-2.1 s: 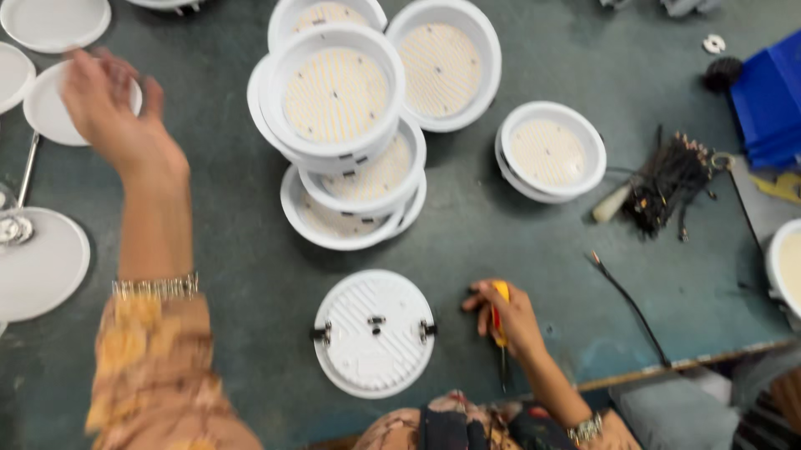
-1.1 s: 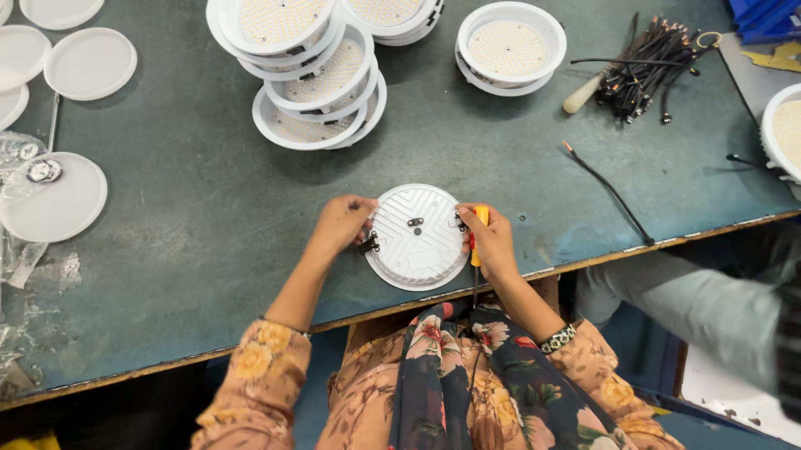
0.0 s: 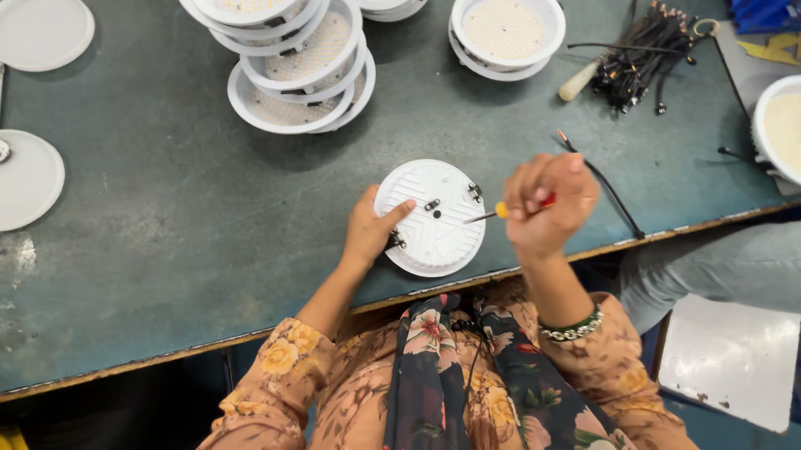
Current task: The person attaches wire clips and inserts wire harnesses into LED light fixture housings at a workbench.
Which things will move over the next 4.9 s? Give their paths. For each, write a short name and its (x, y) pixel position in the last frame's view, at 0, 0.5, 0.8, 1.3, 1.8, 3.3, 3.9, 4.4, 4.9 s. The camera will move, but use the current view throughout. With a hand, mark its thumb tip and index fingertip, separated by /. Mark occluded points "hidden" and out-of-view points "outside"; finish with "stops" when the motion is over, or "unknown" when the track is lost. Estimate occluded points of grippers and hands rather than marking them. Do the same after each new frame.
yellow-handled screwdriver: (511, 207) (468, 191) (467, 184) (468, 182) (468, 186) hidden hidden (451, 192) (627, 181)
left hand: (410, 201)/(401, 190) (414, 202)/(402, 198) (416, 202)/(404, 198) (415, 201)/(403, 197) (414, 200)/(401, 196) (523, 197)/(496, 63) (583, 163)/(602, 78) (424, 251)/(431, 218) (438, 234)/(441, 217)
right hand: (583, 165)/(547, 198) (516, 144)/(497, 182) (493, 141)/(487, 181) (470, 148)/(475, 185) (470, 154)/(476, 188) (446, 175)/(458, 200) (435, 190)/(439, 198) (424, 171)/(442, 195) (574, 151)/(586, 170)

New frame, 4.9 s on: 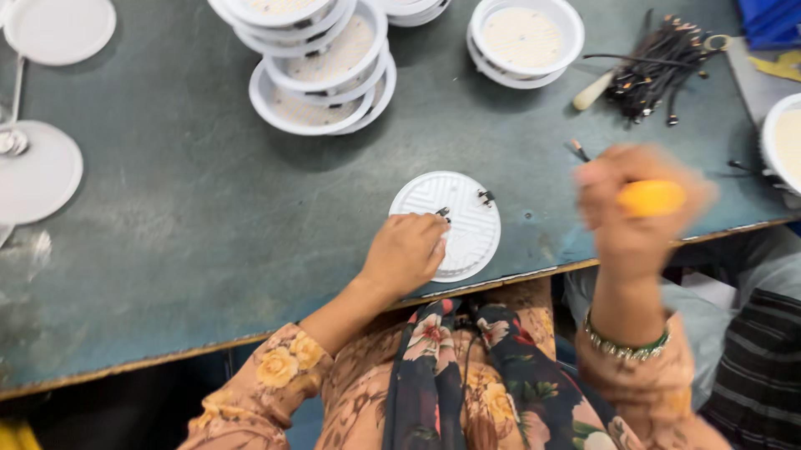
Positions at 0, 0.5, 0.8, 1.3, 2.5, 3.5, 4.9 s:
white round LED housing: (446, 226) (331, 228) stops
white round LED housing: (527, 34) (523, 23) (538, 21) (487, 211) (489, 214) (482, 215) (485, 221)
white round LED housing: (518, 60) (518, 60) (518, 60) (518, 60) (518, 60) (518, 60) (479, 107)
yellow-handled screwdriver: (638, 200) (477, 271) (579, 256) (581, 189) hidden hidden (529, 66)
left hand: (445, 244)/(448, 227) (514, 71)/(518, 54) (505, 58)/(497, 48) (449, 196)/(454, 188) (646, 193)/(664, 107) (485, 206)/(486, 195) (457, 152)/(446, 98)
right hand: (586, 169)/(597, 187) (456, 267)/(453, 250) (558, 235)/(548, 231) (605, 150)/(591, 185) (505, 166)/(513, 189) (662, 186)/(655, 222) (536, 18)/(544, 51)

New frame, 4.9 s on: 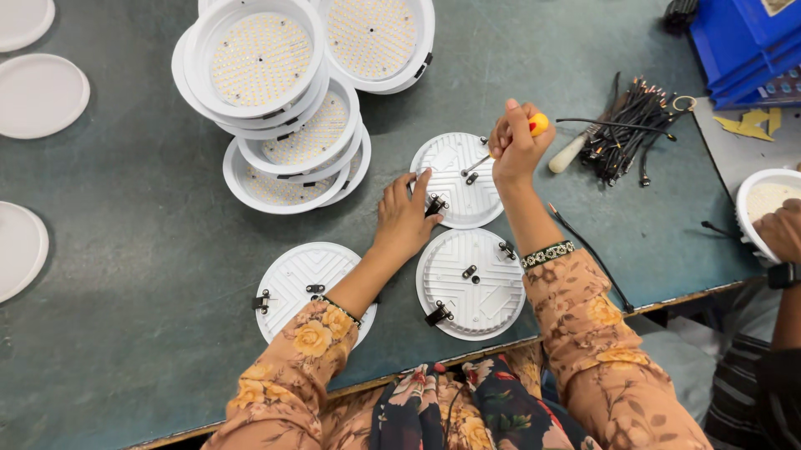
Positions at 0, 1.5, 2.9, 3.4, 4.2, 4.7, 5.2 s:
white round LED housing: (459, 180) (454, 185) (456, 173) (465, 185) (460, 180) (441, 205) (441, 205)
yellow-handled screwdriver: (506, 146) hidden (524, 120) (543, 173) stops
black wire harness: (597, 260) (597, 260) (597, 260) (597, 260) (597, 260) (616, 278) (621, 298)
left hand: (439, 220)/(427, 171) (587, 99)/(563, 11) (456, 197)/(454, 168) (442, 170)/(422, 154) (446, 194)/(468, 173) (449, 272)/(452, 238) (460, 396)/(464, 370)
right hand: (510, 105)/(519, 134) (460, 129)/(468, 114) (512, 115)/(520, 106) (471, 226)/(493, 191) (596, 287)/(585, 278) (611, 291)/(613, 279) (574, 243)/(578, 243)

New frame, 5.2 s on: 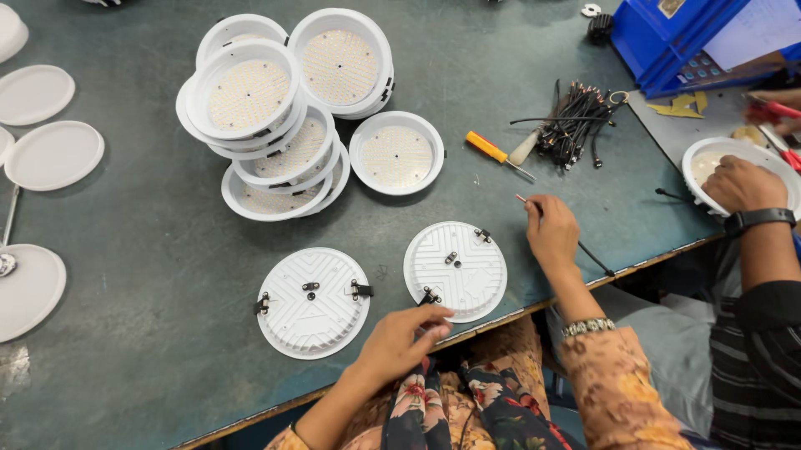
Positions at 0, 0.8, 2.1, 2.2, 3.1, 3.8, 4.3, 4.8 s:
white round LED housing: (456, 271) (456, 271) (456, 271) (456, 271) (456, 271) (456, 271) (456, 271) (459, 295)
black wire harness: (573, 238) (494, 327) (496, 319) (494, 319) (494, 323) (500, 329) (513, 349) (531, 351)
left hand: (445, 332)/(448, 314) (466, 313)/(467, 305) (466, 306)/(468, 298) (462, 309)/(462, 300) (446, 302)/(445, 303) (461, 306)/(459, 299) (439, 276)/(446, 272) (457, 335)/(477, 309)
right hand: (528, 202)/(532, 202) (478, 315)/(470, 316) (478, 311)/(477, 309) (473, 312)/(473, 309) (461, 304)/(463, 291) (473, 315)/(466, 312) (509, 306)/(503, 301) (533, 303)/(524, 299)

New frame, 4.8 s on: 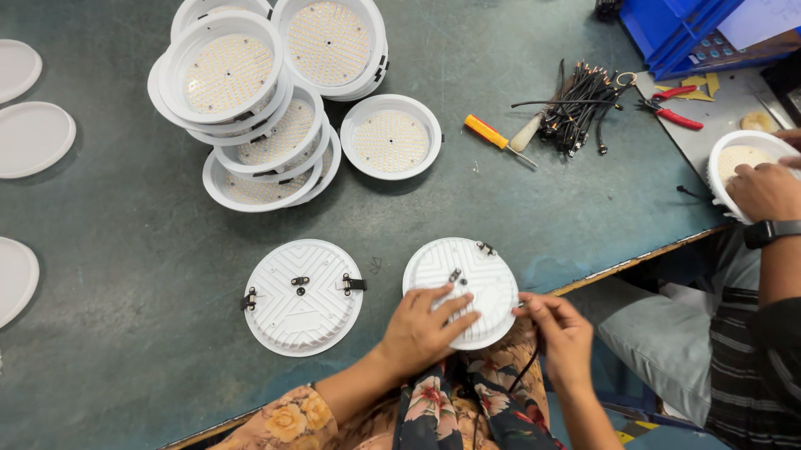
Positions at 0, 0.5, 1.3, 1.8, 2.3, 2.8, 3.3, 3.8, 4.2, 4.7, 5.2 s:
white round LED housing: (461, 292) (436, 229) (444, 236) (450, 259) (451, 261) (476, 271) (463, 292) (472, 287) (471, 258) (482, 263) (441, 251)
black wire harness: (533, 352) (516, 307) (524, 334) (508, 304) (499, 304) (503, 303) (507, 334) (510, 361) (488, 303) (497, 350) hidden
left hand: (457, 335)/(479, 309) (398, 195)/(399, 203) (447, 288)/(454, 258) (415, 269)/(416, 266) (429, 282)/(423, 286) (466, 317)/(451, 297) (470, 336)/(459, 314) (489, 331)/(472, 308) (474, 286)/(454, 282) (481, 309)/(471, 282) (445, 301)/(444, 268)
right hand: (537, 303)/(527, 298) (533, 266)/(527, 263) (532, 290)/(527, 286) (474, 281)/(478, 274) (474, 285)/(479, 278) (483, 294)/(489, 280) (479, 313)/(480, 302) (495, 299)/(488, 288) (469, 289)/(479, 280) (499, 268)/(486, 271) (468, 284)/(462, 275)

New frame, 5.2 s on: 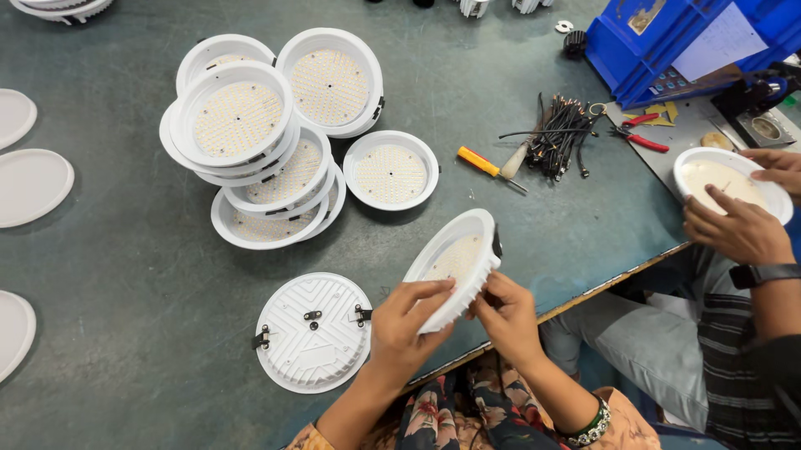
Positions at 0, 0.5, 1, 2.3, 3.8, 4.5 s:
white round LED housing: (452, 270) (468, 299) (482, 310) (493, 309) (496, 326) (462, 290)
left hand: (451, 317)/(450, 285) (445, 344)/(459, 332) (456, 358)/(473, 354) (474, 365)/(488, 359) (478, 373)/(492, 370) (460, 344)/(462, 319)
right hand: (469, 298)/(462, 290) (490, 330)/(491, 310) (507, 352)/(502, 332) (487, 359)/(477, 340) (514, 340)/(504, 322) (481, 320)/(482, 300)

